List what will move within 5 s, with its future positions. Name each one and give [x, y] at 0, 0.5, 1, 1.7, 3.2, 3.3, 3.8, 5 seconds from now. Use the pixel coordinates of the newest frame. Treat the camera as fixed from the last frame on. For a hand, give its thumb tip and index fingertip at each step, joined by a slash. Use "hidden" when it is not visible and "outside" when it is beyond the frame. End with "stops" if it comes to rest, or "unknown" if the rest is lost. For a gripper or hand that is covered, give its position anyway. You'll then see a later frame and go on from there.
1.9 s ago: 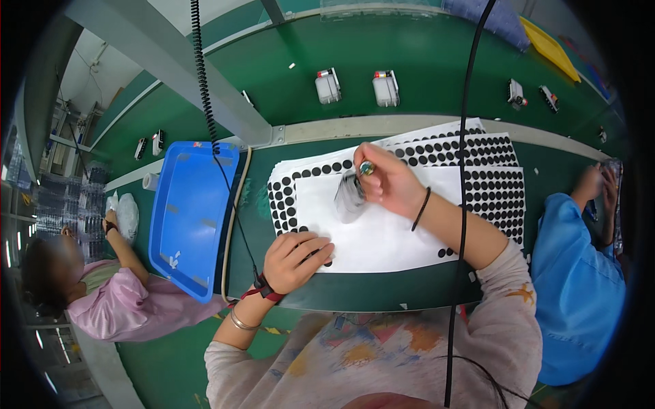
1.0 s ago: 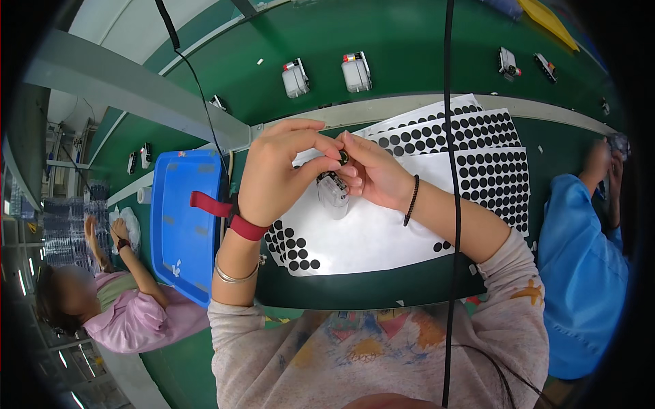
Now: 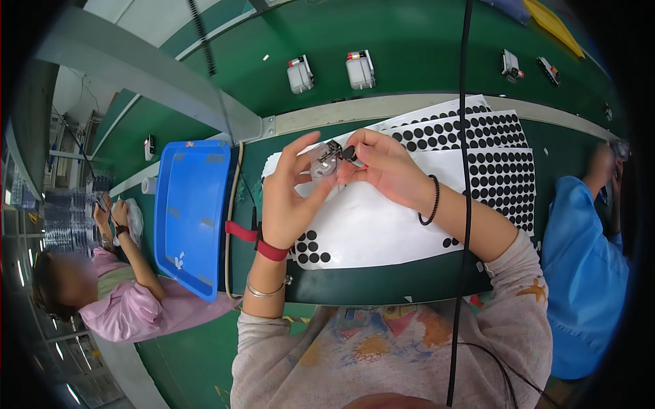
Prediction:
small clear-cased device with red-tipped cylinder: [327, 164] [316, 187] [324, 183] [334, 193] [344, 187] [345, 185] [348, 188] [344, 179]
left hand: [336, 180]/[319, 141] [322, 192]/[319, 175] [325, 184]/[325, 161] [335, 180]/[321, 169] [326, 175]/[317, 169] [328, 177]/[319, 169] [339, 183]/[331, 154] [344, 191]/[333, 161]
right hand: [357, 146]/[348, 152] [356, 200]/[331, 194] [344, 200]/[327, 162] [341, 194]/[336, 160] [338, 184]/[335, 151] [341, 181]/[336, 153] [345, 180]/[338, 152] [353, 189]/[343, 156]

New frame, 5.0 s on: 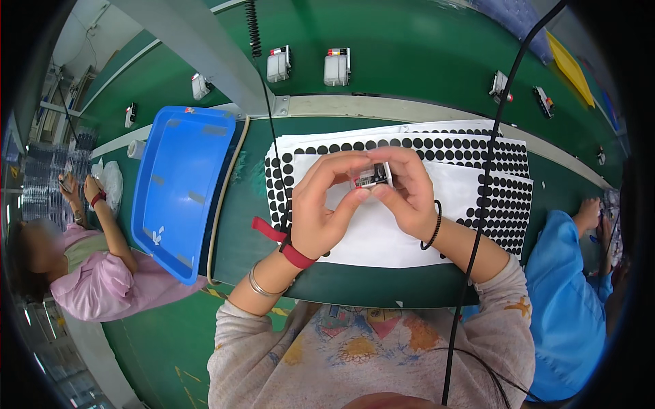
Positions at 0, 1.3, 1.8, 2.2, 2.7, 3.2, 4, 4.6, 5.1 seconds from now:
small clear-cased device with red-tipped cylinder: [372, 178] [420, 72] stops
small clear-cased device with red-tipped cylinder: [499, 87] [499, 87] [479, 83] [378, 213] [381, 219] [379, 227] [374, 210] [381, 195] [379, 194]
left hand: [365, 189]/[360, 156] [304, 225]/[299, 211] [298, 223]/[300, 211] [290, 228]/[288, 219] [350, 190]/[340, 178] [347, 190]/[338, 170] [350, 195]/[328, 176] [347, 187]/[350, 172] [352, 190]/[344, 180]
right hand: [374, 189]/[371, 153] [490, 62]/[497, 56] [479, 87]/[485, 76] [384, 152]/[361, 158] [368, 160]/[349, 167] [360, 172]/[344, 175] [345, 211]/[338, 180] [356, 196]/[354, 154] [363, 189]/[359, 156]

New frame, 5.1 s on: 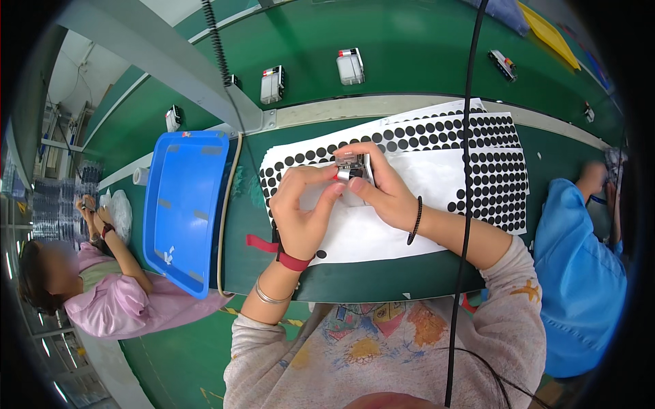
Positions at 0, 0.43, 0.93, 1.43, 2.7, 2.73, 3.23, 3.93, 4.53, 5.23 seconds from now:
small clear-cased device with red-tipped cylinder: [354, 178] [364, 180] [368, 192] [363, 186] [341, 65] stops
small clear-cased device with red-tipped cylinder: [503, 65] [503, 65] [503, 65] [503, 65] [503, 65] [503, 65] [458, 44] [359, 199] [364, 201] [358, 197]
left hand: [340, 185]/[330, 176] [353, 191]/[342, 180] [366, 208]/[357, 171] [365, 202]/[344, 167] [375, 205]/[364, 160] [375, 205]/[364, 160] [370, 202]/[357, 156] [315, 238]/[304, 229] [298, 224]/[289, 214] [341, 172]/[331, 163]
right hand: [348, 182]/[341, 152] [365, 177]/[361, 159] [365, 205]/[358, 181] [379, 159]/[352, 166] [407, 45]/[422, 33] [414, 43]/[427, 28] [463, 50]/[460, 39] [348, 146]/[329, 144] [344, 155]/[333, 153] [345, 148]/[338, 147]

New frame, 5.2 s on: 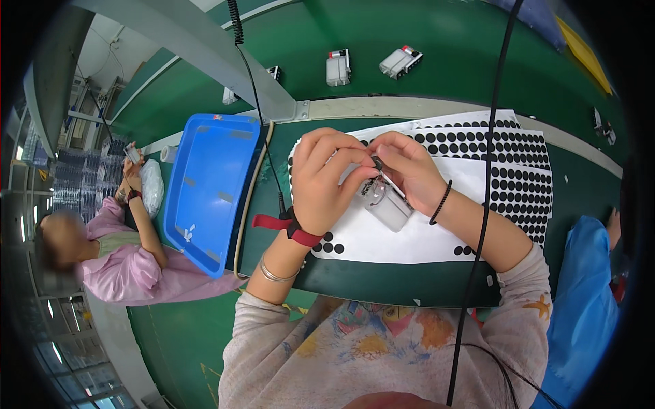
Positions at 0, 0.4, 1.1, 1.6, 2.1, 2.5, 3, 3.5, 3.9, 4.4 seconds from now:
small clear-cased device with red-tipped cylinder: [386, 200] [387, 202] [385, 196] [371, 194] [367, 161] [370, 156] [368, 185] [361, 175] [359, 167] [367, 161]
left hand: [371, 172]/[362, 162] [378, 174]/[362, 163] [400, 192]/[381, 153] [386, 174]/[378, 163] [380, 187]/[344, 149] [377, 185]/[375, 169] [353, 169]/[348, 152] [362, 171]/[362, 159] [358, 165]/[345, 153] [371, 172]/[350, 142]
right hand: [378, 148]/[370, 146] [383, 151]/[376, 146] [409, 139]/[405, 137] [383, 177]/[375, 129] [377, 176]/[365, 140] [371, 180]/[373, 126] [365, 177]/[354, 154] [368, 183]/[361, 142] [371, 178]/[368, 134] [371, 182]/[367, 138]

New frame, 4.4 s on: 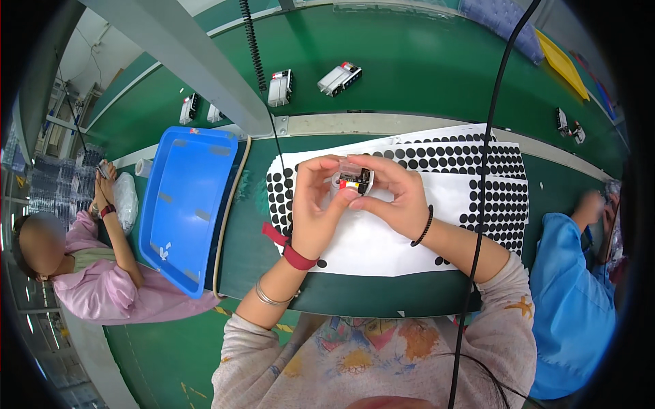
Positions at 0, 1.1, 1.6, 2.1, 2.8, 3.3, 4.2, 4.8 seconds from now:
small clear-cased device with red-tipped cylinder: [353, 181] [363, 184] [368, 176] [371, 178] [360, 181] [358, 189] [362, 191] [380, 210]
left hand: [355, 191]/[334, 160] [347, 190]/[345, 178] [258, 243]/[258, 223] [168, 242]/[170, 238] [342, 170]/[342, 160] [343, 188]/[335, 174] [350, 180]/[347, 163] [362, 200]/[347, 191]
right hand: [355, 201]/[352, 157] [361, 199]/[364, 165] [366, 191]/[366, 154] [377, 180]/[367, 156] [355, 196]/[351, 170] [350, 207]/[350, 176] [347, 209]/[350, 180] [385, 195]/[361, 197]

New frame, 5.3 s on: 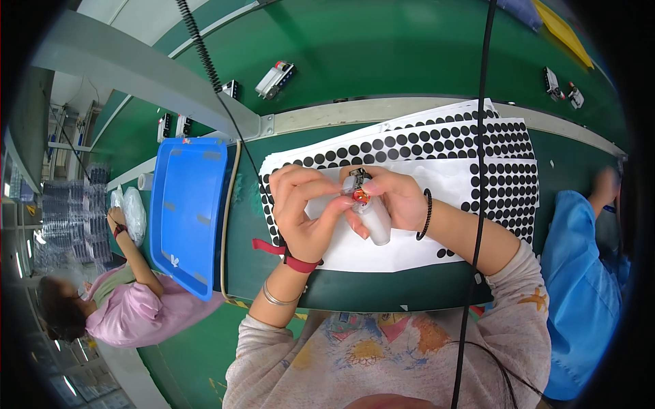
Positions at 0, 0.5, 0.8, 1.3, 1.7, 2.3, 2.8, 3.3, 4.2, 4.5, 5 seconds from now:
small clear-cased device with red-tipped cylinder: [367, 207] [372, 210] [372, 210] [379, 210] [378, 167] [366, 61] stops
stack of white sheets with black dot stickers: [399, 207] [399, 207] [399, 207] [399, 207] [399, 207] [392, 188] [392, 174] [395, 200] [388, 176] [384, 183] [395, 190]
left hand: [353, 199]/[335, 188] [356, 204]/[340, 191] [354, 205]/[342, 190] [361, 208]/[354, 194] [379, 216]/[352, 168] [413, 258]/[442, 251] [376, 226]/[400, 201] [423, 263]/[441, 216] [490, 162]/[477, 108] [274, 179]/[253, 146] [322, 217]/[301, 172]
right hand: [368, 184]/[347, 195] [369, 188]/[344, 202] [368, 182]/[348, 202] [376, 179]/[355, 203] [378, 121]/[358, 139] [358, 83]/[364, 73] [402, 123]/[397, 110] [430, 172]/[423, 134] [487, 260]/[533, 210] [487, 245]/[526, 209] [510, 216]/[533, 184]

